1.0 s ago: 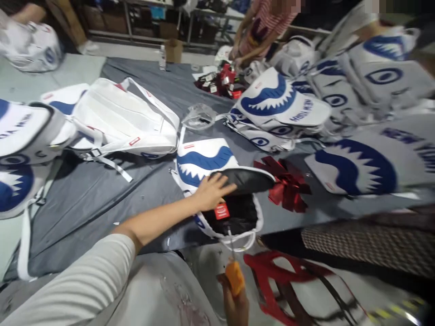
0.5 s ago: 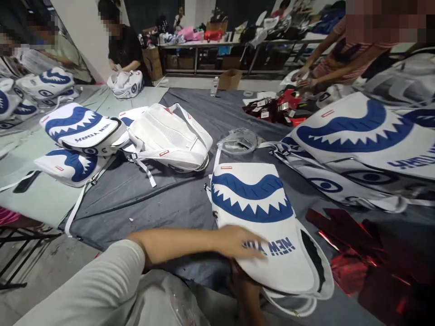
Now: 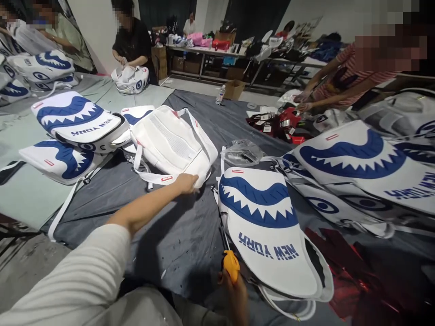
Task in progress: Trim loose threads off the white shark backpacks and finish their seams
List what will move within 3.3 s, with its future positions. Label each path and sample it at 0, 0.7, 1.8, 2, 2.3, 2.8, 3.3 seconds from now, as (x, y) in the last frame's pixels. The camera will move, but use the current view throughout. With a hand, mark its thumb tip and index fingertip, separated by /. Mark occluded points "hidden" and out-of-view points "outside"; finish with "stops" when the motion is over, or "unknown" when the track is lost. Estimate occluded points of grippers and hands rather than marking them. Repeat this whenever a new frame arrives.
orange air blow gun: (231, 265) (228, 256) (184, 173) (183, 197) (203, 222) (194, 213) (166, 283)
white shark backpack: (173, 147) (152, 199) (138, 198) (132, 197) (146, 197) (145, 198) (153, 197)
left hand: (193, 191)/(193, 184) (110, 202)/(99, 187) (118, 207)/(121, 194) (151, 254)/(156, 226) (133, 216)/(142, 221) (150, 230)/(153, 214) (122, 207)/(124, 216)
right hand: (226, 270)/(224, 274) (214, 258)/(224, 261) (178, 178)/(193, 182) (178, 197)/(194, 203) (195, 231)/(204, 239) (186, 230)/(199, 228) (166, 297)/(174, 299)

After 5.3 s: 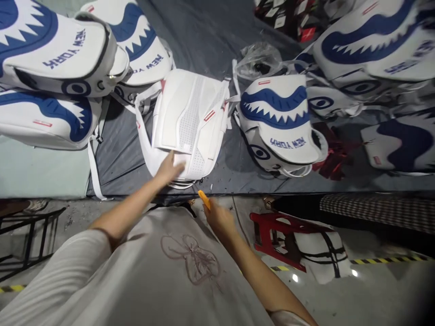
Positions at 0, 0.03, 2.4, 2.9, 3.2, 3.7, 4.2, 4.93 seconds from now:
orange air blow gun: (204, 199) (203, 202) hidden (252, 166) (232, 223) (222, 182) (223, 184) (256, 193)
white shark backpack: (187, 125) (187, 126) (213, 159) (203, 159) (206, 164) (210, 154) (209, 157) (210, 159)
left hand: (183, 163)/(181, 153) (186, 171)/(181, 156) (223, 152)/(226, 158) (221, 144)/(215, 151) (213, 134)/(209, 141) (219, 138)/(212, 144) (223, 138)/(214, 143) (224, 150)/(221, 154)

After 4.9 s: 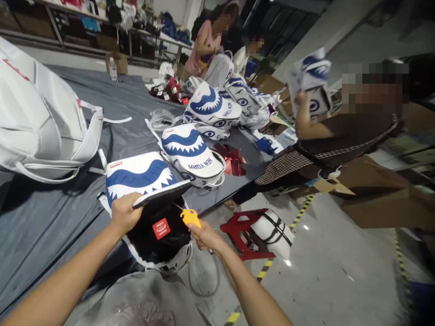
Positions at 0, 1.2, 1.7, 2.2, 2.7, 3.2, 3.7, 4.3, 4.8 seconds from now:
orange air blow gun: (191, 219) (244, 160) (223, 166) (203, 172) (188, 177) (146, 169) (131, 184) (178, 180) (182, 176)
white shark backpack: (148, 204) (174, 155) (195, 137) stops
white shark backpack: (44, 118) (44, 118) (44, 118) (45, 109) (108, 185) (105, 189) (113, 195) (117, 194) (132, 189)
left hand: (143, 198)/(145, 201) (147, 172)/(146, 168) (156, 160)/(141, 147) (123, 139)/(122, 141) (132, 225)/(133, 226) (93, 207)/(90, 203) (89, 220)/(105, 224) (155, 219)/(154, 209) (145, 213)/(141, 205)
right hand: (185, 224)/(189, 229) (235, 160)/(229, 157) unknown

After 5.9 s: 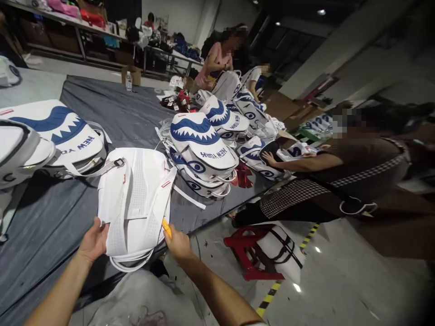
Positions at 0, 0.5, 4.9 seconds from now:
white shark backpack: (136, 204) (141, 188) (153, 201)
left hand: (102, 219)/(118, 211) (98, 214)/(121, 208) (144, 190)/(142, 197)

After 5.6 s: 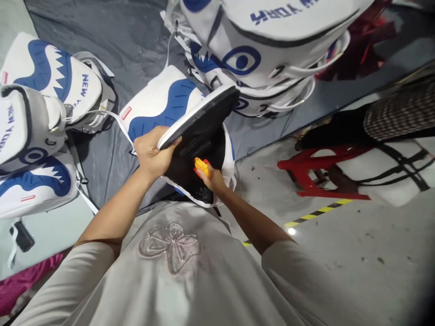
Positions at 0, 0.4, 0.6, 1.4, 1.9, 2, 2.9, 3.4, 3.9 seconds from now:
orange air blow gun: (202, 168) (204, 167) (207, 164) (241, 161) (250, 175) (254, 164) (216, 143) (210, 123) (210, 123)
white shark backpack: (180, 131) (183, 139) (182, 137) (181, 137) (180, 136) (180, 134) (173, 126) (179, 129) (176, 129)
left hand: (180, 136)/(175, 139) (166, 130)/(161, 135) (167, 131)/(161, 137) (170, 142)/(166, 137) (157, 139)/(160, 138) (159, 133)/(162, 133) (178, 162)/(174, 166) (214, 182)/(210, 186) (212, 180)/(211, 175)
right hand: (197, 171)/(201, 164) (203, 169)/(200, 161) (203, 168)/(201, 160) (237, 167)/(245, 164) (250, 180)/(259, 186) (242, 168)/(255, 174) (195, 156)/(202, 153) (215, 134)/(225, 123) (207, 133)/(220, 125)

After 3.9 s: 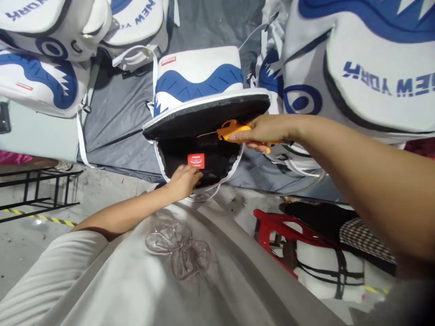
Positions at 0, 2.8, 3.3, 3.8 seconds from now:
orange air blow gun: (235, 131) hidden (208, 133) (238, 160)
white shark backpack: (200, 116) outside stops
white shark backpack: (136, 27) outside outside (182, 117)
left hand: (198, 180)/(201, 177) (152, 50)/(144, 32) outside (126, 134)/(126, 129)

